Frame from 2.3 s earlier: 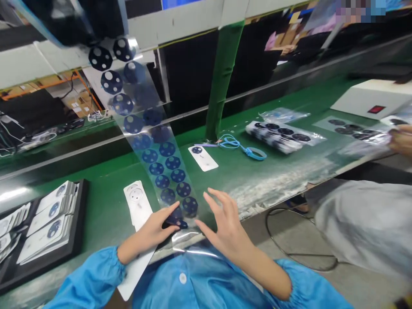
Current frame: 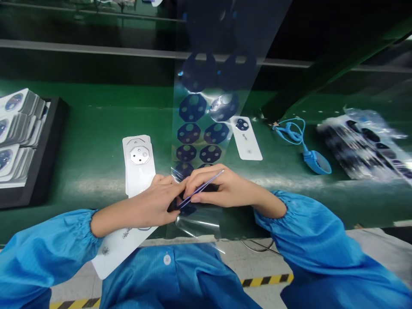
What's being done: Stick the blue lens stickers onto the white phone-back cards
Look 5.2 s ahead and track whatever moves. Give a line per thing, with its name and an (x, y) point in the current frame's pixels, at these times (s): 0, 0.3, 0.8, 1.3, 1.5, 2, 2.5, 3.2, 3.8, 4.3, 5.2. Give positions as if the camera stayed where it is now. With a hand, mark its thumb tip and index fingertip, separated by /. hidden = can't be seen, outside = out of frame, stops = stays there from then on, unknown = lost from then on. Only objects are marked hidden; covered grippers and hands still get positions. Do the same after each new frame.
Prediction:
purple tweezers: (202, 188) (199, 186) (200, 186) (199, 190) (202, 191) (213, 193) (209, 169) (206, 170) (191, 191) (174, 185) (178, 194)
clear film strip of blue stickers: (207, 120) (204, 123) (203, 124) (198, 123) (199, 124) (204, 122) (199, 105) stops
white phone-back card: (124, 242) (124, 242) (124, 242) (124, 242) (124, 242) (124, 242) (124, 242) (117, 243) (138, 218) (144, 212) (145, 204)
blue lens sticker: (187, 207) (186, 206) (186, 206) (186, 212) (185, 213) (182, 229) (181, 204) (161, 196) (130, 182) (145, 180) (149, 190)
left hand: (178, 209)/(184, 204) (179, 208)/(182, 205) (177, 208)/(186, 202) (180, 208)/(189, 202) (179, 202)/(191, 199) (179, 201)/(196, 185) (162, 185)/(177, 169) (110, 265)/(129, 244) (163, 246)/(151, 217) (167, 241)/(151, 216) (146, 223)/(147, 213)
right hand: (191, 201)/(187, 199) (189, 198)/(186, 199) (189, 197)/(187, 199) (190, 203)/(186, 205) (192, 205)/(189, 206) (202, 206)/(201, 208) (196, 176)/(208, 170) (187, 168)/(195, 166) (185, 197)/(157, 181) (174, 185)/(164, 179) (179, 191)/(162, 183)

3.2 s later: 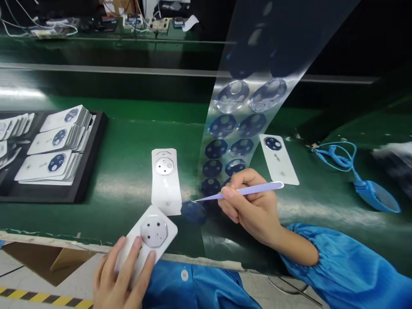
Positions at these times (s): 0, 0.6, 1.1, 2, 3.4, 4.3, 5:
purple tweezers: (239, 191) (212, 201) (192, 190) (190, 194) (190, 194) (193, 191) (191, 191)
white phone-back card: (142, 251) (162, 227) (167, 221) (169, 212) (171, 217) stops
blue lens sticker: (193, 212) (166, 195) (172, 192) (175, 202) stops
left hand: (134, 272)/(153, 254) (187, 263)/(176, 230) (189, 258)/(175, 229) (171, 236)/(171, 225) (170, 236)/(172, 225) (167, 232)/(172, 227) (166, 231)/(172, 222)
right hand: (222, 188)/(230, 187) (224, 219)/(194, 198) (202, 201)/(192, 194) (206, 208)/(189, 197) (205, 208)/(190, 197) (204, 205)/(193, 198) (204, 203)/(192, 198)

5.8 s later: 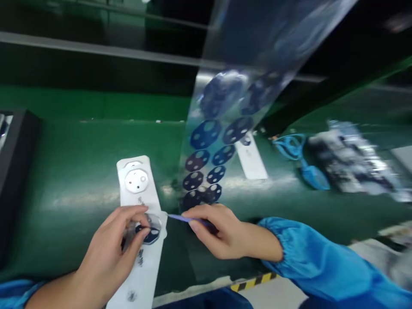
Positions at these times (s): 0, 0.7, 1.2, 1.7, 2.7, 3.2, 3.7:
purple tweezers: (185, 219) (133, 135) (151, 136) stops
white phone-back card: (141, 262) (141, 262) (141, 262) (141, 262) (152, 244) (151, 242) (151, 241)
blue lens sticker: (147, 232) (125, 291) (114, 291) (134, 275) (144, 209) (153, 205) (156, 204)
left hand: (146, 227)/(147, 211) (138, 246)/(143, 230) (139, 236)/(128, 204) (125, 252)/(129, 235) (155, 279)/(151, 271) (158, 274)/(152, 267) (156, 274)/(152, 268)
right hand: (197, 222)/(185, 215) (146, 144)/(145, 139) (139, 239)/(130, 228) (159, 220)/(158, 216) (157, 212)/(161, 207) (161, 212)/(163, 209) (161, 211)/(163, 208)

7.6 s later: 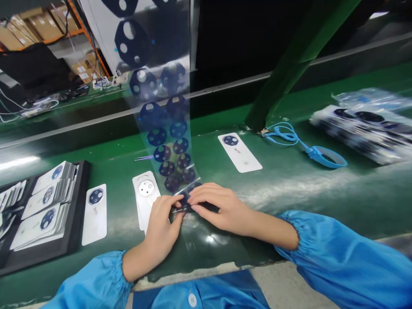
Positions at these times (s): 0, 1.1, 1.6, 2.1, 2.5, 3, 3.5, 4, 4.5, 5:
clear film strip of blue stickers: (165, 124) (167, 124) (169, 128) (173, 145) stops
white phone-back card: (149, 200) (149, 200) (150, 202) (161, 215) (156, 216) stops
blue lens sticker: (183, 207) (187, 217) (187, 207) (146, 195) (149, 194) stops
left hand: (180, 211)/(183, 198) (180, 218)/(179, 220) (167, 229)/(158, 197) (155, 239)/(167, 228) (150, 228)/(160, 223) (154, 227)/(162, 223) (156, 228)/(162, 224) (155, 230)/(163, 225) (150, 225)/(159, 216) (153, 223)/(160, 211)
right hand: (195, 207)/(191, 207) (194, 219)/(190, 201) (199, 201)/(194, 204) (138, 190)/(146, 192) (144, 189)/(152, 194) (149, 188)/(153, 195) stops

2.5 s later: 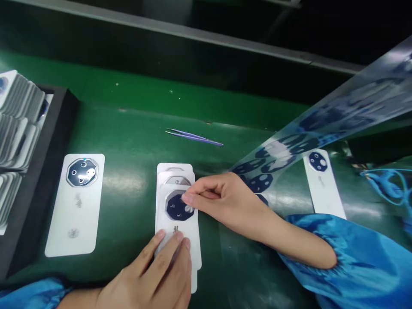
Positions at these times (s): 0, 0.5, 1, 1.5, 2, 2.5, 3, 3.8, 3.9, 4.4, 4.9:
clear film strip of blue stickers: (315, 129) (315, 129) (315, 129) (315, 129) (315, 129) (315, 129) (315, 129) (394, 34) (401, 5) outside hidden
white phone-back card: (176, 235) (177, 234) (177, 235) (177, 236) (176, 234) (177, 236) (175, 231) (159, 232) (153, 246) (68, 208) (66, 216)
blue lens sticker: (180, 206) (180, 205) (180, 205) (180, 205) (179, 206) (179, 206) (177, 204) (162, 211) (153, 227) (62, 185) (67, 193)
blue lens sticker: hidden hidden hidden hidden hidden hidden hidden (266, 242) (266, 242) (266, 242) (264, 259)
left hand: (184, 290)/(190, 264) (186, 280)/(191, 259) (186, 278)/(191, 262) (184, 280)/(190, 262) (174, 265)/(187, 247) (178, 259)/(190, 237) (185, 276)/(193, 233) outside/(182, 294) outside outside (105, 300)/(116, 262)
right hand: (178, 200)/(184, 208) (183, 195)/(187, 210) (183, 196)/(186, 209) (183, 196)/(186, 209) (184, 196)/(188, 209) (181, 197)/(184, 210) (177, 205)/(194, 184) (266, 251)/(265, 214) (262, 252)/(253, 216) (263, 250)/(248, 220) (279, 264)/(266, 242)

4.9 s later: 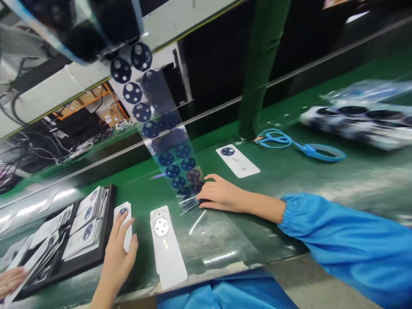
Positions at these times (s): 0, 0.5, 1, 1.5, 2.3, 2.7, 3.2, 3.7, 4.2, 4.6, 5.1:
clear film strip of blue stickers: (165, 137) (163, 133) (164, 134) (164, 140) (167, 172) stops
blue lens sticker: (189, 203) (193, 202) (179, 202) (162, 206) (150, 220) (151, 218) stops
left hand: (137, 235)/(137, 220) (194, 207)/(195, 206) (179, 205)/(179, 210) (167, 221)/(170, 214) (176, 264)/(186, 260) (177, 266)/(186, 262) (185, 273)/(187, 260) (183, 273)/(187, 261) (181, 271)/(186, 260) (182, 272)/(186, 260) (184, 273)/(187, 260)
right hand: (201, 206)/(199, 201) (210, 203)/(205, 207) (189, 198)/(181, 198) (167, 200)/(171, 205) (158, 220)/(160, 222) (158, 219)/(159, 221) stops

